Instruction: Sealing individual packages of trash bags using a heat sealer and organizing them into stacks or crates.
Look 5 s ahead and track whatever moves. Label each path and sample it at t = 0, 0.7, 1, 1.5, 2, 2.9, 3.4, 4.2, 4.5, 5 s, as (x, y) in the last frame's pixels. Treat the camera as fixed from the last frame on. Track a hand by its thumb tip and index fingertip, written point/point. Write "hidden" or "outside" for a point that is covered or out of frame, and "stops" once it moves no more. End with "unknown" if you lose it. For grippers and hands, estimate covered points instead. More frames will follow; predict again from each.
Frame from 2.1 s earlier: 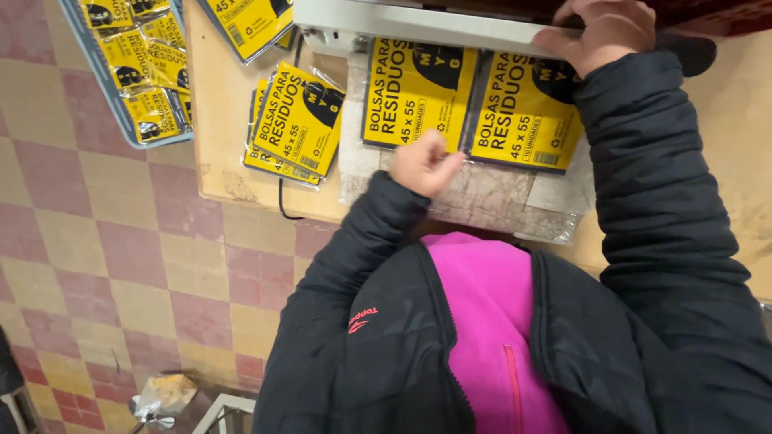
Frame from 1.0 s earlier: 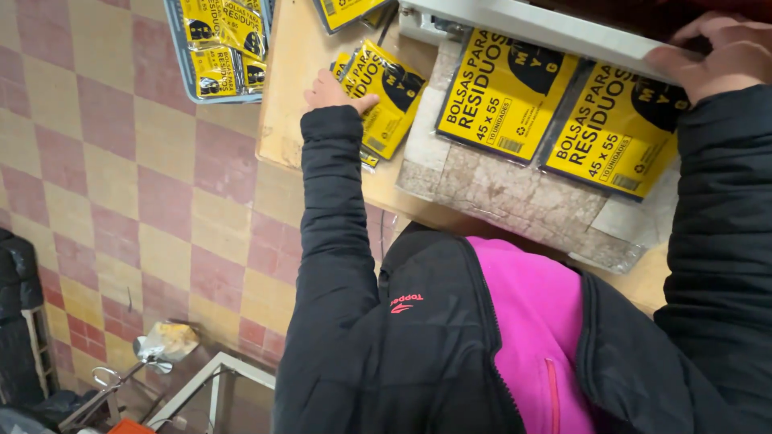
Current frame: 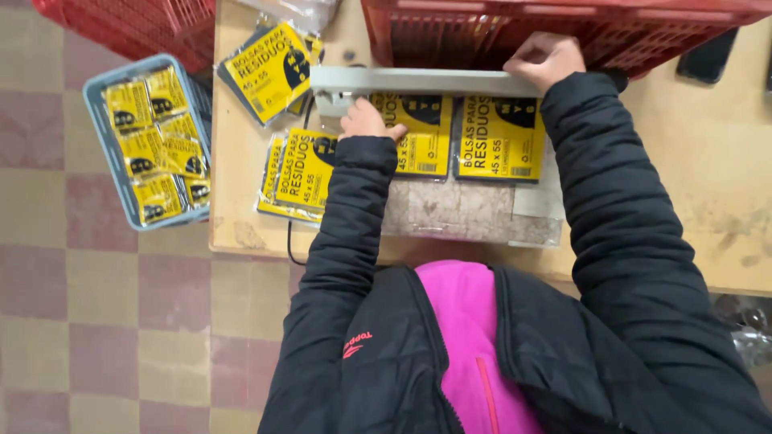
white heat sealer lever with black handle: (464, 82) (488, 49) stops
yellow trash bag pack: (499, 136) (492, 131) (537, 140) (485, 164) (574, 176) (621, 171) stops
yellow trash bag pack: (309, 169) (309, 169) (309, 169) (309, 169) (309, 169) (307, 169) (300, 165) (499, 159) (499, 129) (488, 114)
yellow trash bag pack: hidden hidden hidden hidden hidden hidden hidden (410, 155) (398, 133) (389, 122)
left hand: (403, 126)/(364, 103) (394, 132)/(382, 122) (392, 140)/(386, 125) (440, 142)/(446, 125) (308, 158)/(307, 154) (296, 166)/(282, 155) (293, 177)/(279, 170) (365, 126)/(367, 120) (361, 83)/(355, 84) (349, 77)/(344, 81)
right hand: (509, 62)/(517, 56) (513, 124)/(534, 116) (563, 134)/(563, 113) (527, 153)/(525, 134) (611, 164)/(612, 157) (445, 199)/(445, 191) (428, 188)/(424, 178) (536, 128)/(532, 129) (536, 89)/(534, 89) (529, 71)/(532, 63)

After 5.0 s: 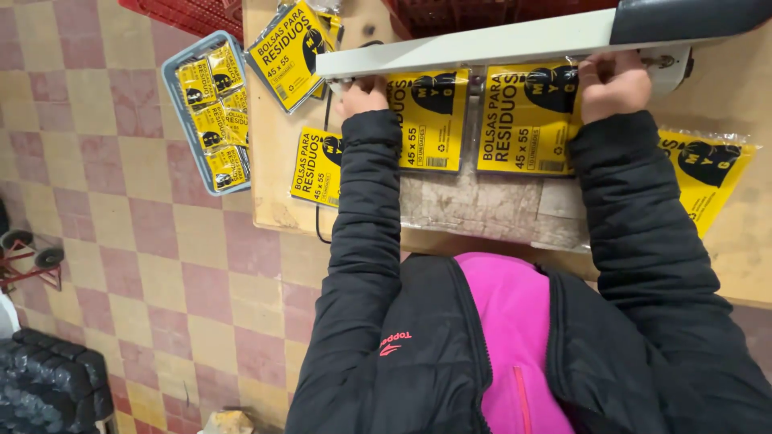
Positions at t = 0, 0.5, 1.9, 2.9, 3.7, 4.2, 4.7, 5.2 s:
white heat sealer lever with black handle: (537, 39) (537, 39) (509, 80) (490, 76) (464, 66) (471, 70) (480, 121) (480, 121)
small bunch of yellow trash bag packs: (289, 57) (289, 57) (289, 57) (308, 71) (314, 160) (314, 175) stops
left hand: (380, 77)/(377, 79) (374, 78)/(368, 80) (477, 206)/(485, 190) (292, 72)/(270, 74) (311, 167)/(272, 161) (419, 116)/(373, 101) (410, 106)/(379, 96) (411, 126)/(399, 109)
right hand: (589, 62)/(594, 52) (589, 65)/(592, 50) (554, 73)/(570, 66) (565, 78)/(589, 58) (527, 57)/(548, 34) (529, 48)/(551, 27) (574, 91)/(577, 100) (560, 116)/(583, 95)

